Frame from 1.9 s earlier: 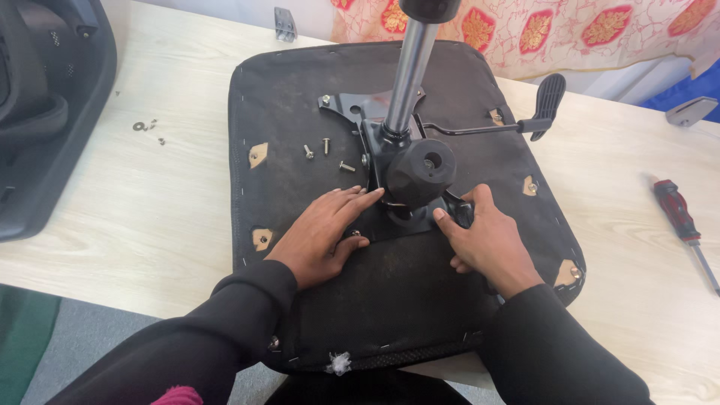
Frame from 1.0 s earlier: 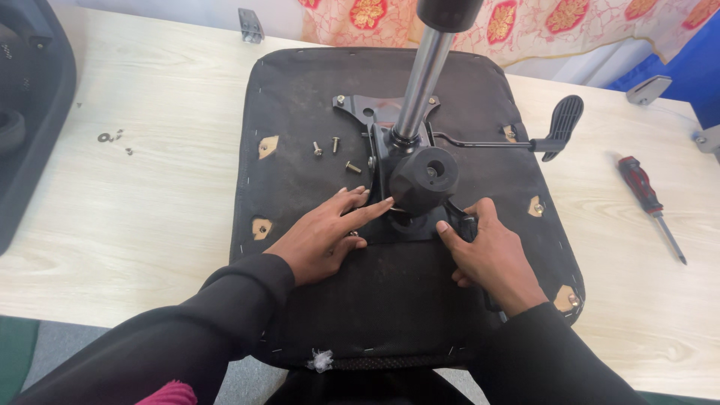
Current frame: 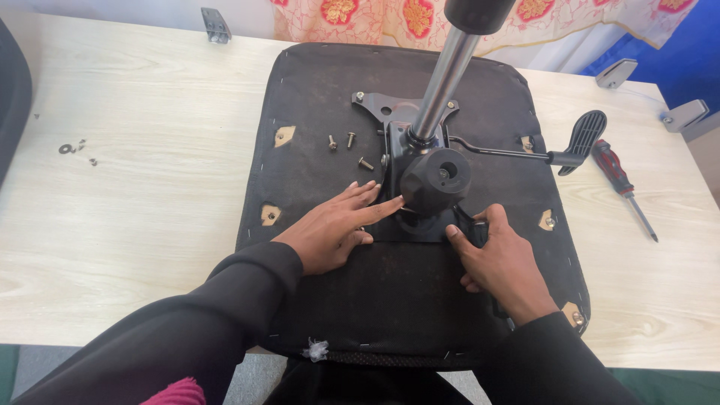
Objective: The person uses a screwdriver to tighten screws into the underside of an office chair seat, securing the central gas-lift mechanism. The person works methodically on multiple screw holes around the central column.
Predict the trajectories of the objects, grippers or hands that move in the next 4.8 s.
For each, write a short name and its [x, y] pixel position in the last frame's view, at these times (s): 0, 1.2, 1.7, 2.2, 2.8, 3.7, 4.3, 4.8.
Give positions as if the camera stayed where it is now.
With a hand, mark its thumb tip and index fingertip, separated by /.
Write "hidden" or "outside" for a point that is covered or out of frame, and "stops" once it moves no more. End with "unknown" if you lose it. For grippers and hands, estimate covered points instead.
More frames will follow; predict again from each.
black-handled screwdriver: [479, 236] [530, 199] [430, 185] [406, 190] [371, 167] [343, 174] [378, 170] [404, 162]
left hand: [370, 238]/[402, 198] [371, 230]/[356, 207] [366, 228]/[357, 217] [364, 231]/[358, 221] [357, 233]/[356, 217] [357, 226]/[351, 207] [364, 226]/[357, 215] [363, 226]/[358, 215]
right hand: [449, 231]/[477, 229] [646, 151]/[555, 184] [502, 130]/[449, 163] [428, 141]/[400, 173] [349, 170]/[338, 143] [293, 161]/[306, 180] [353, 82]/[362, 168] [385, 80]/[375, 112]

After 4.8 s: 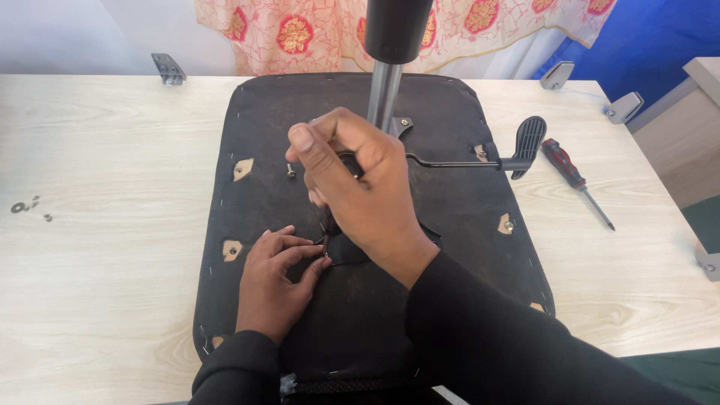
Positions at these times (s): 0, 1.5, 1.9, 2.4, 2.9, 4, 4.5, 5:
black-handled screwdriver: [335, 205] [327, 197] [331, 190] [333, 194] [330, 202] [318, 192] [327, 191] [332, 188]
right hand: [302, 135]/[302, 162] [339, 196]/[310, 184] [311, 166]/[320, 132] [328, 174]/[305, 150] [298, 179]/[293, 148] [308, 166]/[291, 140] [297, 164]/[299, 129] [334, 148]/[315, 123]

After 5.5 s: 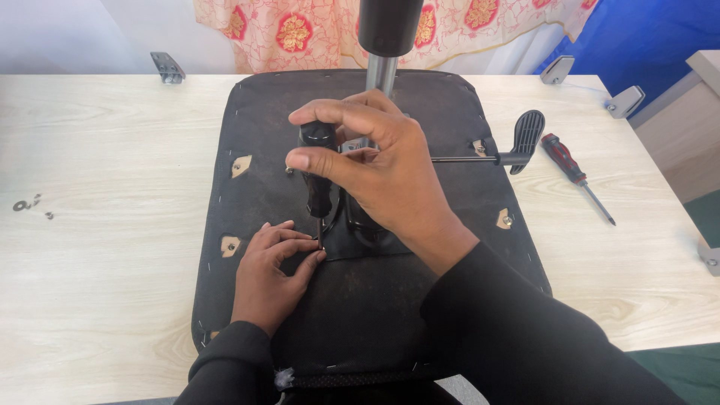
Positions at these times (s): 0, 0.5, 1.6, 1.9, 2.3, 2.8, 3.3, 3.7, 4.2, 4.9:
right hand: [297, 162]/[298, 124] [295, 170]/[286, 144] [305, 169]/[295, 138] [315, 166]/[290, 144] [321, 159]/[302, 134] [298, 165]/[300, 131] [313, 154]/[287, 143] [317, 155]/[299, 128] [289, 188]/[294, 141] [302, 194]/[289, 157]

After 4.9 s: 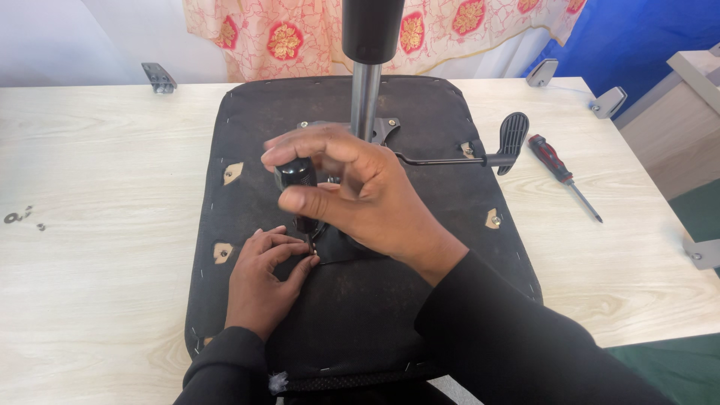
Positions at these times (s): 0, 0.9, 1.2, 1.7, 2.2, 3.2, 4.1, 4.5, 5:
black-handled screwdriver: [303, 202] [321, 192] [319, 190] [308, 198] [313, 201] [319, 198] [326, 201] stops
right hand: [290, 199]/[277, 163] [322, 155]/[308, 133] [327, 147]/[306, 133] [300, 176]/[286, 146] [296, 179]/[288, 144] [307, 173]/[304, 145] [324, 174]/[309, 147] [339, 164]/[314, 139] [327, 167]/[305, 141]

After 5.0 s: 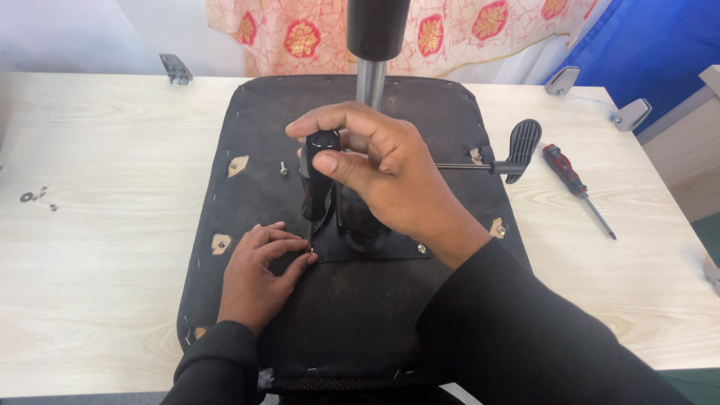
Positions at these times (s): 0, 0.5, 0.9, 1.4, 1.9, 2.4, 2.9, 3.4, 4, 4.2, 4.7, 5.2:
black-handled screwdriver: [317, 189] [318, 186] [323, 180] [316, 185] [300, 185] [309, 178] [303, 190] [301, 193] [309, 187] [318, 180] [319, 182] [307, 180]
right hand: [318, 158]/[296, 131] [311, 157]/[302, 126] [334, 153]/[312, 114] [305, 160]/[312, 122] [307, 162]/[277, 148] [312, 154]/[296, 115] [288, 175]/[281, 142] [276, 175]/[277, 141] [300, 170]/[294, 132] [308, 152]/[302, 122] [306, 154]/[312, 116] [311, 147]/[289, 121]

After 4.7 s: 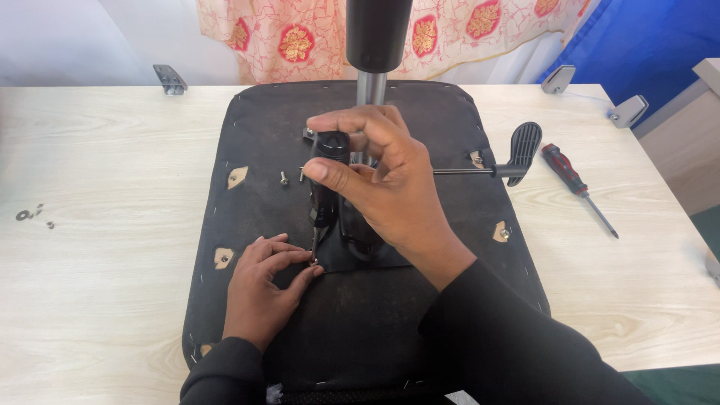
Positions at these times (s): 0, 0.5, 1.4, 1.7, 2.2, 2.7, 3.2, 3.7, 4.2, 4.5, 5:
black-handled screwdriver: [325, 196] [314, 196] [311, 198] [313, 204] [317, 199] [322, 191] [320, 196] [325, 198] [318, 196] [318, 198] [320, 201]
right hand: [312, 169]/[316, 129] [317, 163]/[294, 137] [316, 170]/[293, 141] [298, 180]/[294, 143] [313, 163]/[298, 136] [328, 153]/[308, 125] [325, 164]/[302, 136] [321, 166]/[307, 140] [320, 169]/[302, 141] [311, 171]/[293, 142] [303, 178]/[298, 147]

